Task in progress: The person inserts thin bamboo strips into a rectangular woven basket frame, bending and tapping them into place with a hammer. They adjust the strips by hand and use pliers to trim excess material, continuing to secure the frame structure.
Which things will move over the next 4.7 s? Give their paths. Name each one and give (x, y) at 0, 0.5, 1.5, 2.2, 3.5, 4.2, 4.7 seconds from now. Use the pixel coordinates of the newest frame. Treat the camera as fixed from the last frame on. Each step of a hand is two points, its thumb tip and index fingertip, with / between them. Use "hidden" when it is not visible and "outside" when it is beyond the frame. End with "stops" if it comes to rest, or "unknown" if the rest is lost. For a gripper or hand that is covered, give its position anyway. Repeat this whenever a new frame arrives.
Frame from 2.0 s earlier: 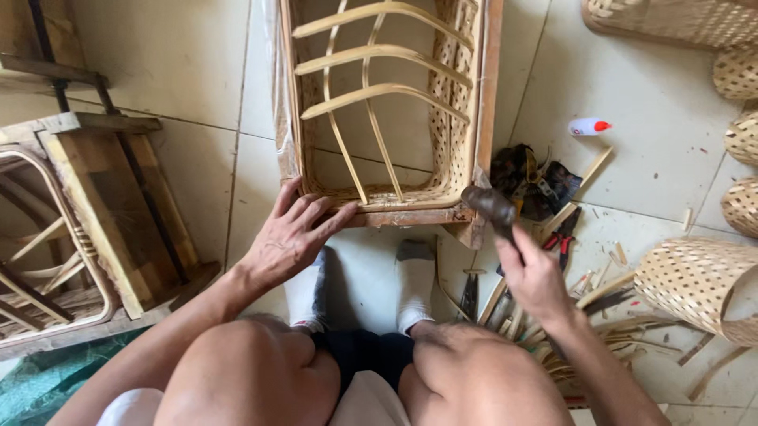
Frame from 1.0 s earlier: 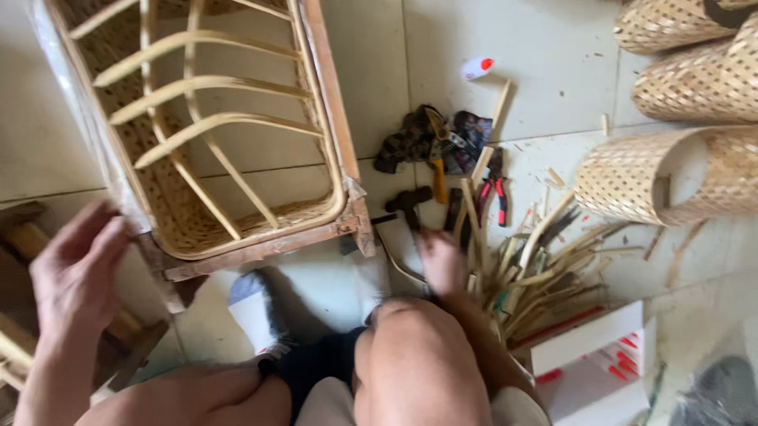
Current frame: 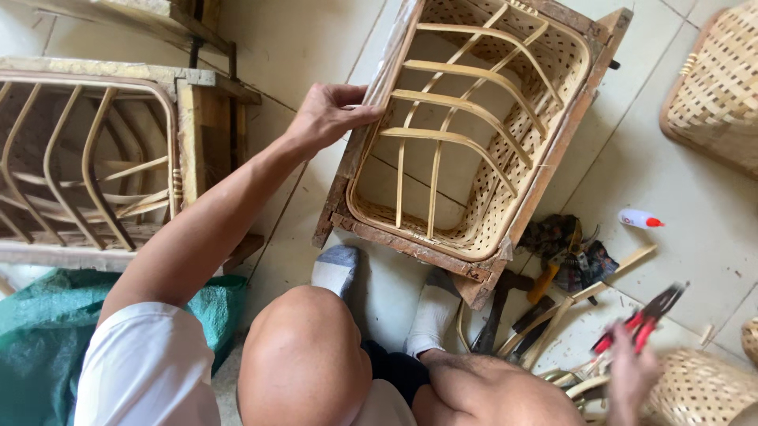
red-handled pliers: (643, 319) (469, 109) (438, 72) (406, 177) (587, 211) (580, 217) (580, 217)
left hand: (375, 112)/(372, 93) (388, 102)/(383, 69) (387, 104)/(380, 76) (359, 178)/(351, 151) (339, 206)/(328, 175) (341, 198)/(321, 196) (340, 189)/(325, 201)
right hand: (619, 323)/(618, 325) (504, 155)/(492, 135) (491, 108)/(481, 107) (441, 217)/(434, 205) (575, 224)/(594, 234) (508, 320)/(507, 322) (495, 317)/(494, 315)

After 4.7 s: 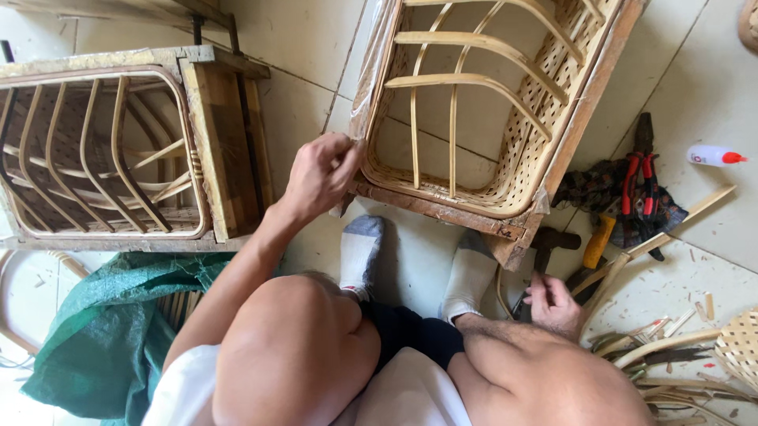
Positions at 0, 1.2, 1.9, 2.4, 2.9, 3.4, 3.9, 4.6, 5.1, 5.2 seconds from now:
dark metal hammer with wooden handle: (541, 263) (540, 256) (449, 220) (562, 234) (453, 124) (398, 49) outside outside outside outside
left hand: (356, 152)/(343, 167) (363, 214)/(374, 175) (359, 205)/(391, 181) (350, 149)/(336, 117) (352, 153)/(349, 120) (352, 174)/(348, 146) (362, 168)/(350, 148) (357, 170)/(343, 151) (351, 164)/(345, 150) (351, 164)/(343, 148)
right hand: (536, 278)/(535, 277) (526, 278)/(538, 271) (472, 252)/(468, 218) (558, 264)/(553, 248) (487, 168)/(485, 131) (428, 100)/(421, 81) outside outside outside outside

